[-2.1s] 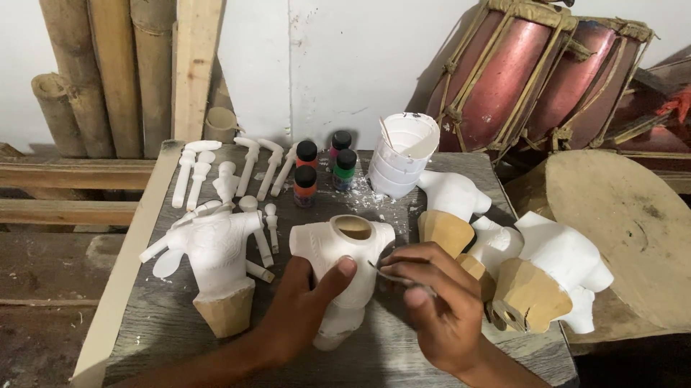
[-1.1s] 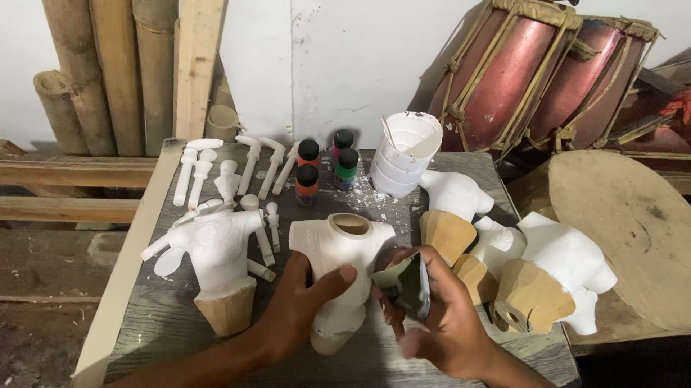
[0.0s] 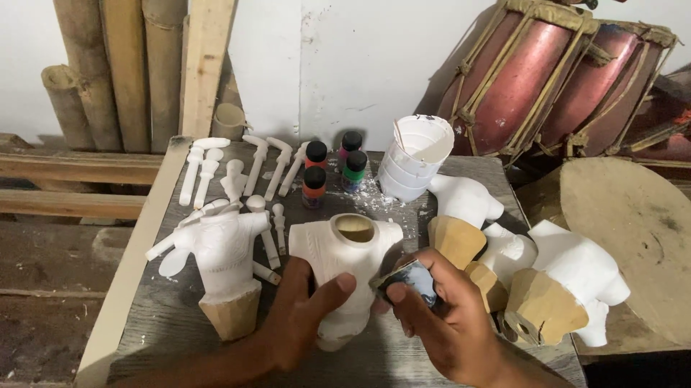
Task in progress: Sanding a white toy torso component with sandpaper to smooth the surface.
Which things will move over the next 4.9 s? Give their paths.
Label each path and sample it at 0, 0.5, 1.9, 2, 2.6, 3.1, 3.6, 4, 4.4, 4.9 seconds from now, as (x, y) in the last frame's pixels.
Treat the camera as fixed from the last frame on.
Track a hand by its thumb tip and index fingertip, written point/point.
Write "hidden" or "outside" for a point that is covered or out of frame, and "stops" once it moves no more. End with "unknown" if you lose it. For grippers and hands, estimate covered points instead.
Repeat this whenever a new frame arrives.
white toy torso: (344, 272) (338, 269) (345, 278) (345, 279) (350, 287) (350, 288) (348, 282) stops
folded gray sandpaper: (408, 282) (422, 295) (408, 293) (409, 294) (419, 296) (418, 309) (409, 309) (412, 295) (407, 306) (413, 301)
left hand: (345, 276)/(333, 261) (341, 277)/(325, 262) (354, 279)/(339, 251) (354, 281)/(339, 251) (358, 290)/(345, 255) (357, 292)/(344, 257) (356, 283)/(340, 245) (359, 275)/(351, 245) (357, 277)/(337, 253) (357, 280)/(340, 262)
right hand: (395, 283)/(394, 287) (406, 301)/(409, 292) (384, 295)/(391, 288) (387, 295)/(394, 290) (395, 295)/(405, 287) (392, 305)/(403, 293) (385, 300)/(398, 288) (390, 289)/(399, 284) (385, 292)/(395, 284) (388, 287)/(401, 285)

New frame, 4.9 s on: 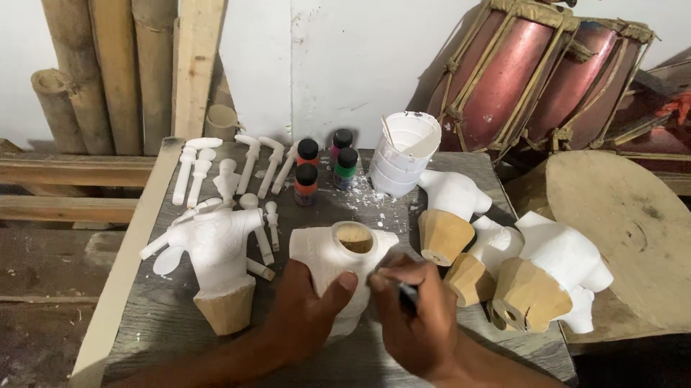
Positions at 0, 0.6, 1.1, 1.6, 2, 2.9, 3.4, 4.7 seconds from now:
left hand: (350, 274)/(334, 258) (355, 275)/(343, 259) (349, 276)/(333, 252) (349, 273)/(334, 251) (347, 276)/(332, 250) (351, 274)/(345, 243) (346, 279)/(331, 244) (355, 277)/(344, 236)
right hand: (380, 278)/(392, 276) (380, 283)/(391, 277) (383, 280)/(394, 273) (382, 280)/(392, 277) (383, 280)/(392, 274) (382, 287)/(389, 292) (382, 287)/(393, 277) (382, 290)/(393, 281)

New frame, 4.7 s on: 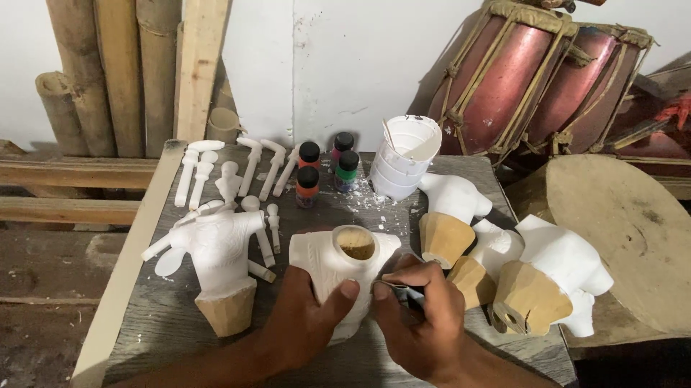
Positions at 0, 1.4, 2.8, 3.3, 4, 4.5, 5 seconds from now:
left hand: (355, 276)/(345, 237) (361, 285)/(349, 241) (360, 280)/(350, 244) (358, 274)/(347, 237) (357, 273)/(349, 257) (359, 275)/(354, 243) (359, 275)/(357, 260)

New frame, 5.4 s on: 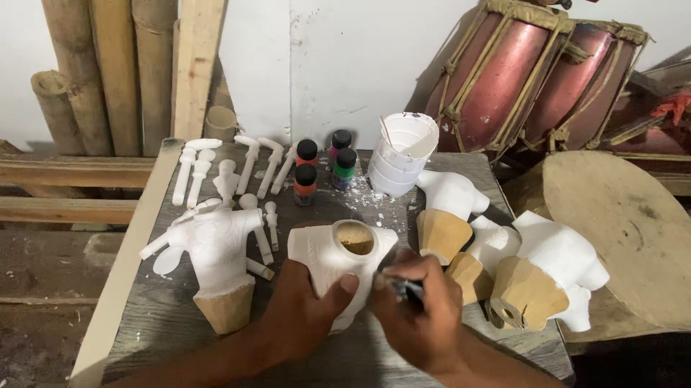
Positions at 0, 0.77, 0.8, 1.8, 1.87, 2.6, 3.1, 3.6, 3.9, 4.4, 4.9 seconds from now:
folded gray sandpaper: (405, 288) (404, 295) (405, 291) (404, 297) (408, 284) (399, 300) (402, 283) (401, 301) (396, 303) (402, 307) (409, 292)
left hand: (353, 273)/(351, 252) (357, 275)/(349, 270) (356, 275)/(349, 266) (354, 274)/(337, 275) (356, 273)/(352, 268) (338, 264)/(320, 288) (328, 269)/(325, 270) (326, 264)/(313, 292) (327, 261)/(321, 286) (331, 268)/(314, 294) (336, 261)/(322, 297)
right hand: (379, 279)/(392, 278) (377, 288)/(391, 284) (379, 283)/(392, 280) (375, 292)/(386, 285) (382, 281)/(394, 274) (371, 288)/(388, 287) (376, 285)/(392, 281) (373, 289)/(388, 286) (370, 295)/(388, 290) (372, 292)/(390, 290) (373, 283)/(393, 293)

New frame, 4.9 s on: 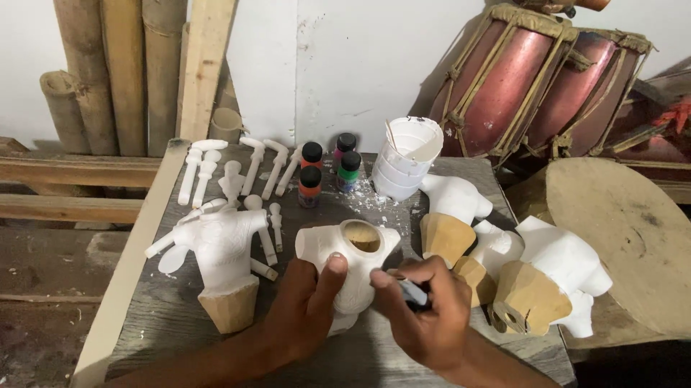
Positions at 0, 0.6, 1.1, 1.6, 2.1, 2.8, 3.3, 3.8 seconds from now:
white toy torso: (348, 269) (349, 272) (351, 272) (349, 271) (337, 251) (339, 257) (332, 250) (333, 250)
folded gray sandpaper: (410, 291) (412, 292) (398, 305) (409, 297) (409, 264) (381, 267) (381, 255) (383, 250)
left hand: (338, 260)/(323, 296) (339, 263)/(322, 295) (340, 264)/(326, 297) (342, 256)/(340, 283) (331, 249)/(320, 277) (330, 249)/(339, 259) (324, 254)/(308, 281) (326, 240)/(330, 220)
right hand: (375, 282)/(395, 292) (378, 282)/(389, 290) (367, 289)/(386, 297) (374, 281)/(389, 281) (405, 258)/(408, 258) (373, 277)/(383, 260) (387, 270)/(412, 230) (370, 270)/(376, 259)

